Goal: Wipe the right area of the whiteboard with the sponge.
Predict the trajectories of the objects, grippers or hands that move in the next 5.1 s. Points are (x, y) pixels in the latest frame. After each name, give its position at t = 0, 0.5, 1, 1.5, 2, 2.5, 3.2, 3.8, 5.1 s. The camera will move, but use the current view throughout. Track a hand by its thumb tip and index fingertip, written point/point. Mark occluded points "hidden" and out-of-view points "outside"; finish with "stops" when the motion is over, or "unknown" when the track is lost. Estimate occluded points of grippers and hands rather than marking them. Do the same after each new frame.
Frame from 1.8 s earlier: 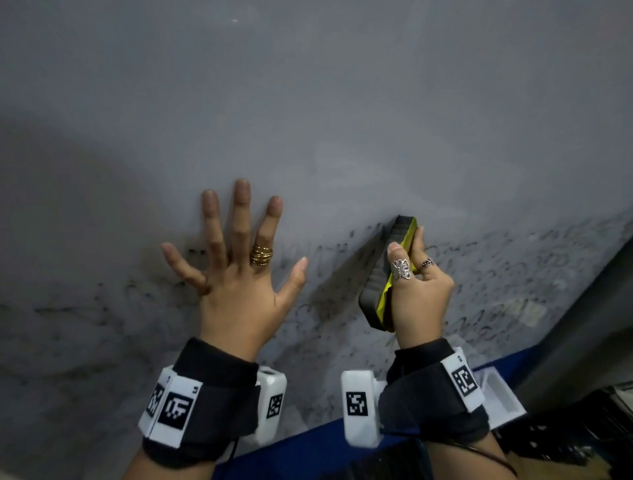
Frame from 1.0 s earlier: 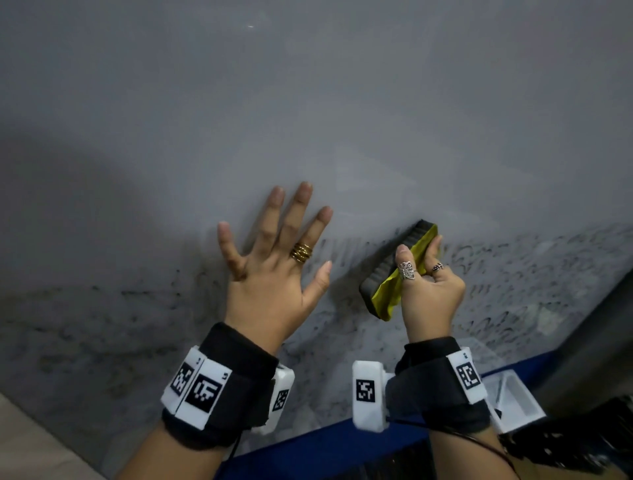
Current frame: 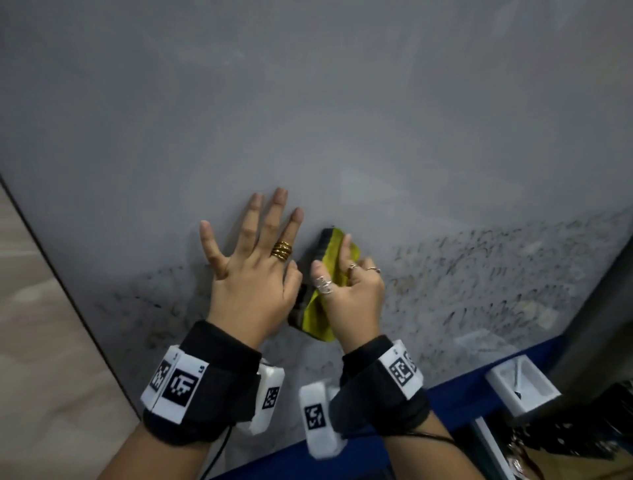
yellow and black sponge eraser: (323, 284) (286, 288) (237, 293) (145, 290) (108, 310) (118, 281) (144, 307) (99, 302) (255, 297)
left hand: (289, 263)/(293, 209) (240, 272)/(230, 213) (130, 302)/(61, 246) (43, 316)/(54, 257) (9, 281)/(55, 253) outside/(36, 228) (63, 258)/(69, 247) (42, 256)/(64, 247) (218, 277)/(198, 232)
right hand: (316, 262)/(348, 235) (269, 274)/(305, 233) (208, 303)/(222, 250) (142, 355)/(120, 291) (135, 368)/(95, 335) (135, 354)/(93, 297) (157, 375)/(121, 322) (111, 374)/(66, 320) (240, 340)/(230, 285)

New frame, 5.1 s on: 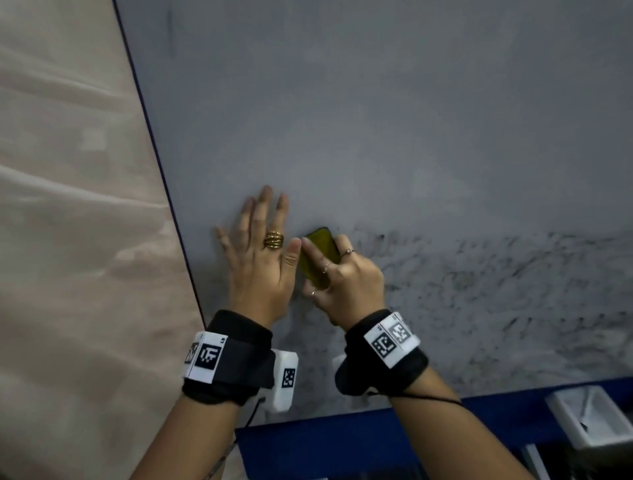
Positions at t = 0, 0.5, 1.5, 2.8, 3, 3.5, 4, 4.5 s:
yellow and black sponge eraser: (320, 261) (320, 269) (432, 274) (541, 263) (501, 277) (562, 267) (624, 253) outside
left hand: (297, 235)/(283, 199) (289, 247)/(288, 203) (345, 261)/(369, 223) (437, 251)/(439, 211) (477, 251)/(510, 202) (504, 257)/(539, 204) (515, 248)/(533, 204) (575, 254)/(590, 212)
right hand: (304, 295)/(301, 248) (296, 260)/(319, 227) (440, 249)/(446, 247) (552, 240)/(552, 249) (507, 247)/(495, 251) (566, 245)/(562, 252) (628, 227)/(629, 233) outside/(625, 250)

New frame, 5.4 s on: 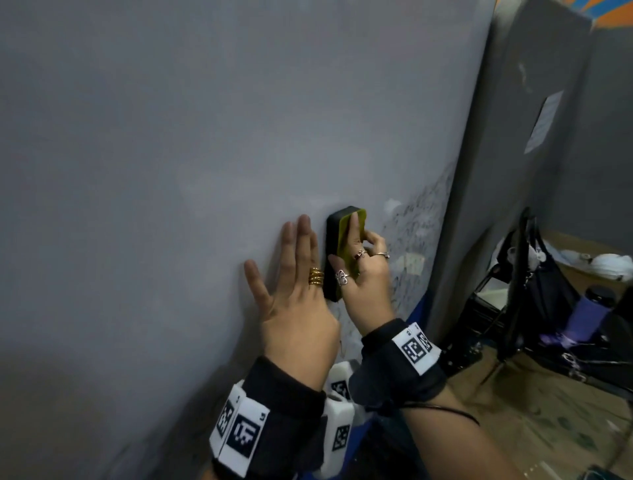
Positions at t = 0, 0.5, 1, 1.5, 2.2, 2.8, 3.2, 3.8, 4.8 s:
yellow and black sponge eraser: (342, 249) (368, 215) (379, 211) (415, 180) (399, 195) (399, 205) (388, 215) (412, 186) (454, 165)
left hand: (306, 299)/(306, 223) (295, 301)/(297, 227) (359, 253)/(359, 187) (373, 212)/(378, 158) (372, 227)/(372, 166) (367, 226)/(376, 163) (387, 219)/(386, 159) (437, 166)/(424, 129) (420, 159)/(439, 121)
right hand: (332, 256)/(361, 215) (355, 229)/(381, 194) (367, 228)/(394, 190) (404, 194)/(425, 161) (393, 209)/(407, 176) (389, 213)/(407, 183) (378, 229)/(395, 197) (404, 208)/(415, 179) (447, 178)/(463, 154)

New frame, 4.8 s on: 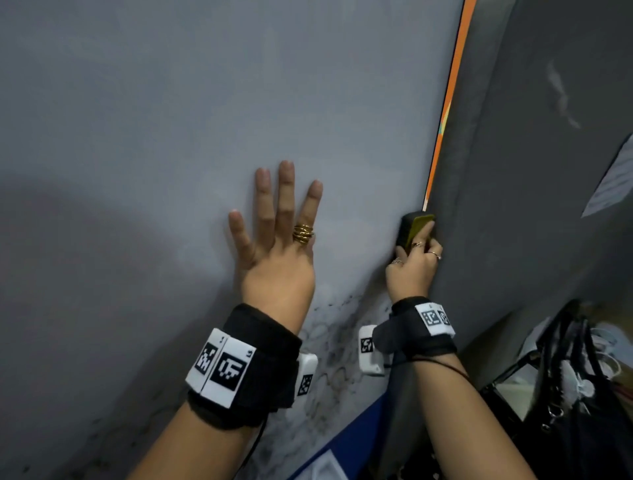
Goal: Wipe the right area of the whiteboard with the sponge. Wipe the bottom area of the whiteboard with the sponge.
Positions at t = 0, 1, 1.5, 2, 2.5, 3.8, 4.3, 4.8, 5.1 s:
yellow and black sponge eraser: (413, 236) (356, 313) (364, 314) (359, 323) (308, 352) (170, 456) (152, 467) (133, 470) outside
left hand: (301, 234)/(312, 175) (308, 240)/(320, 181) (297, 249)/(323, 183) (188, 387)/(216, 301) (182, 392)/(214, 305) outside/(16, 405) outside outside outside
right hand: (398, 254)/(430, 220) (352, 300)/(373, 279) (364, 295)/(361, 303) (358, 299)/(358, 317) (306, 327)/(320, 324) (160, 418)/(167, 424) (143, 428)/(147, 449) (111, 444)/(157, 416) outside

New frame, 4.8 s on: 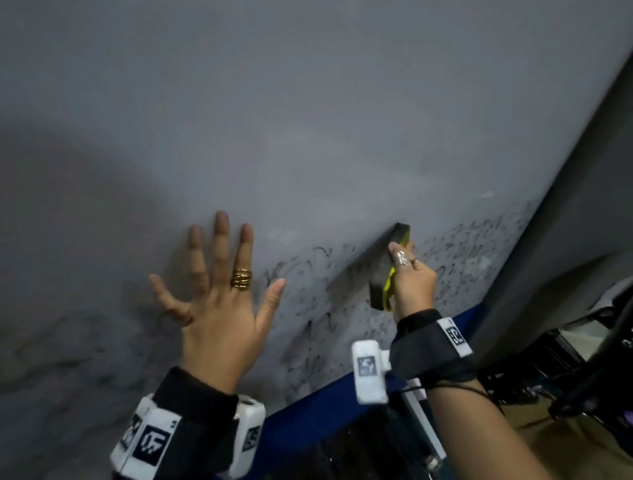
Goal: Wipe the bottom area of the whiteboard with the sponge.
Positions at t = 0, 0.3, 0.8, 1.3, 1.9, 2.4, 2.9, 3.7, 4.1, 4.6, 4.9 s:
yellow and black sponge eraser: (389, 267) (274, 311) (342, 278) (253, 324) (208, 334) (138, 371) (152, 356) (118, 289) outside outside outside
left hand: (285, 281)/(244, 226) (238, 305)/(205, 248) (223, 325)/(199, 253) (138, 351)/(122, 263) (109, 369)/(121, 272) (63, 386)/(38, 286) outside outside outside outside outside
right hand: (387, 246)/(394, 245) (272, 288)/(299, 273) (339, 252)/(341, 270) (243, 294)/(245, 302) (199, 303)/(217, 295) (115, 343)/(162, 315) (132, 336)/(184, 294) (111, 309)/(103, 260) outside outside outside

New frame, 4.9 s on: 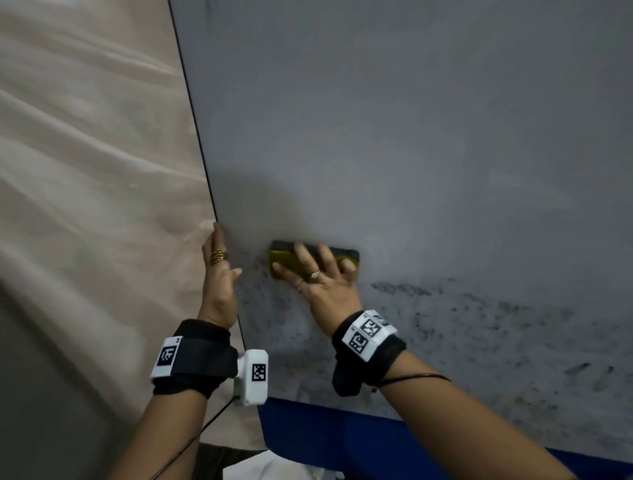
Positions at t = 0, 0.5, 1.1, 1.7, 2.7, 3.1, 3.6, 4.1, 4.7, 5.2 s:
yellow and black sponge eraser: (314, 261) (268, 264) (273, 265) (281, 274) (361, 269) (473, 286) (523, 293) (496, 294) (615, 315) outside
left hand: (240, 256)/(215, 223) (210, 259)/(220, 227) (204, 255)/(220, 228) (205, 254)/(220, 227) (304, 302)/(306, 252) (383, 299)/(380, 243) (443, 267)/(433, 223) (456, 279)/(442, 230) (595, 305)/(623, 259) (597, 311)/outside
right hand: (307, 283)/(281, 264) (265, 295)/(242, 280) (265, 291)/(240, 274) (276, 302)/(251, 280) (362, 282)/(357, 255) (441, 296)/(479, 270) (519, 317)/(562, 278) (486, 318)/(526, 282) (578, 316)/outside outside

